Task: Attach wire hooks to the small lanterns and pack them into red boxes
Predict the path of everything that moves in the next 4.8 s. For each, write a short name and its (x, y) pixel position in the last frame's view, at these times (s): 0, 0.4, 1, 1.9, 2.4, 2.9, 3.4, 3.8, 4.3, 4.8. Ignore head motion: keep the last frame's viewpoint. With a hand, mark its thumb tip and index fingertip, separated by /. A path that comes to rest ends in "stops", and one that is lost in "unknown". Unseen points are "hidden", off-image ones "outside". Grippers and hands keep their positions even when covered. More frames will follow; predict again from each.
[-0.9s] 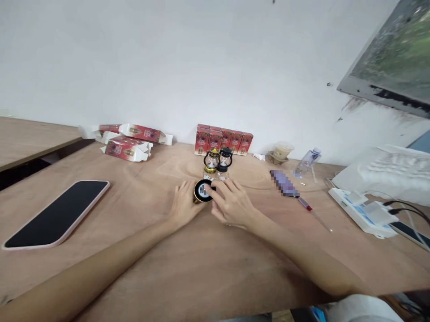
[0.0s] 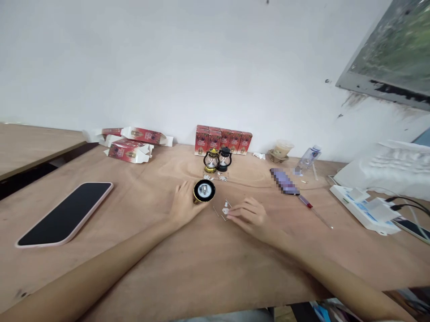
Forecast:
small white battery cover: (226, 209) (208, 195) stops
right hand: (230, 216)/(229, 217) (211, 204)/(205, 205) (211, 205)/(202, 199) (202, 209)/(205, 193) (202, 204)/(206, 194) (231, 194)/(228, 194) (227, 204)/(229, 206) (224, 206)/(225, 208) (230, 205)/(230, 207) (226, 200)/(227, 203)

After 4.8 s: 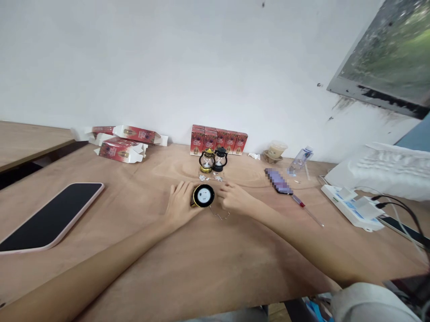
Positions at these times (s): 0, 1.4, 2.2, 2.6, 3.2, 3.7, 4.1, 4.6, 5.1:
right hand: (222, 201)/(223, 203) (211, 193)/(206, 193) (207, 203)/(206, 187) (205, 204)/(206, 187) (206, 202)/(204, 191) stops

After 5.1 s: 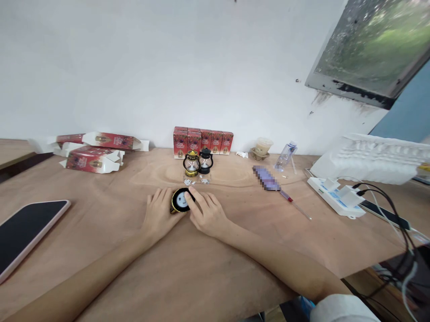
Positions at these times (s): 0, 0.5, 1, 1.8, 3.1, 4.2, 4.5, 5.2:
gold mini lantern: (181, 200) (181, 201) (182, 200) (181, 200) (168, 189) (174, 191) (179, 194) (183, 197)
bent wire hook: hidden hidden hidden hidden hidden (194, 215) (204, 221) (202, 213)
left hand: (184, 206)/(178, 197) (184, 205)/(178, 196) (184, 206)/(179, 195) (184, 205)/(179, 196) (172, 185)/(172, 184) (175, 187)/(178, 186) (180, 192)/(184, 190) (187, 198)/(187, 190)
right hand: (194, 209)/(185, 196) (194, 209)/(184, 195) (193, 210)/(185, 195) (194, 210)/(184, 196) (196, 223)/(191, 217) (203, 204)/(201, 205) (202, 202)/(203, 206) (204, 203)/(205, 198)

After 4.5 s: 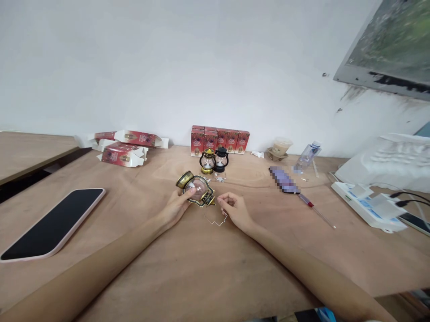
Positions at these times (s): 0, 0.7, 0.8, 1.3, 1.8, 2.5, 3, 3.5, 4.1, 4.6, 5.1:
bent wire hook: (220, 217) (218, 209) (219, 209) (222, 208) (214, 203) (212, 199) (213, 198) (213, 198) (214, 199) (213, 197) (201, 199)
left hand: (198, 187)/(200, 185) (204, 193)/(204, 186) (204, 193)/(204, 186) (204, 193)/(203, 186) (200, 187)/(200, 184) (193, 183)/(196, 183) (197, 186)/(196, 182) (193, 183)/(195, 183) (199, 188)/(197, 182) (194, 184)/(188, 180) (183, 177)/(192, 180)
right hand: (217, 199)/(218, 203) (220, 200)/(221, 195) (220, 199)/(222, 196) (221, 198)/(224, 196) (224, 208)/(223, 194) (214, 208)/(216, 199) (216, 206)/(217, 196) (217, 205)/(218, 195) (218, 204)/(218, 195) (220, 203)/(219, 194) (212, 208)/(216, 199)

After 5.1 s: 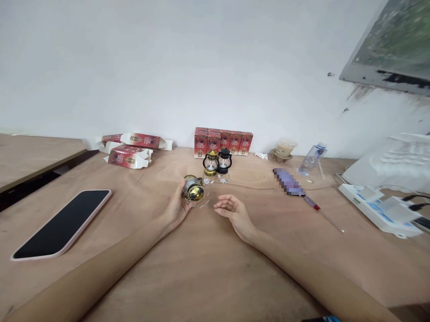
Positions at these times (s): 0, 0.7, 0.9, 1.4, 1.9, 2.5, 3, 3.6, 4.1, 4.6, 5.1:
gold mini lantern: (193, 189) (208, 219) (219, 208) (238, 188) stops
open red lantern box: (128, 157) (128, 157) (128, 157) (128, 157) (128, 157) (125, 157) (156, 187) (188, 206) (188, 206) (183, 204) (182, 204)
left hand: (187, 178)/(195, 182) (203, 194)/(207, 202) (206, 194)/(210, 216) (199, 191)/(196, 190) (150, 167)/(144, 164) (147, 163)/(141, 156) (161, 196)/(179, 191) (206, 230)/(214, 217) (192, 232)/(204, 208) (188, 216)/(195, 201) (186, 204)/(192, 206)
right hand: (216, 210)/(220, 201) (207, 231)/(207, 198) (211, 220)/(213, 198) (234, 189)/(237, 182) (229, 211)/(234, 195) (225, 219)/(215, 218) (217, 222)/(213, 205) (204, 237)/(201, 217) (213, 213)/(212, 209) (213, 225)/(200, 215) (210, 225)/(202, 205)

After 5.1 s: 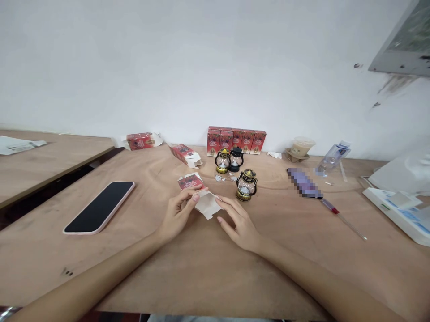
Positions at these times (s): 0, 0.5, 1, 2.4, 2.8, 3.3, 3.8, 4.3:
open red lantern box: (198, 192) (191, 198) (192, 195) (196, 200) (196, 202) (199, 200) stops
left hand: (199, 196)/(204, 200) (209, 212)/(203, 194) (204, 212)/(204, 183) (206, 213)/(212, 208) (209, 216)/(210, 214) (205, 212)/(217, 204) (208, 216)/(205, 206) (203, 212)/(206, 209)
right hand: (221, 218)/(214, 199) (221, 216)/(216, 202) (222, 214)/(217, 205) (225, 218)/(220, 201) (229, 215)/(220, 206) (228, 212)/(219, 204) (227, 218)/(219, 202) (225, 220)/(216, 208)

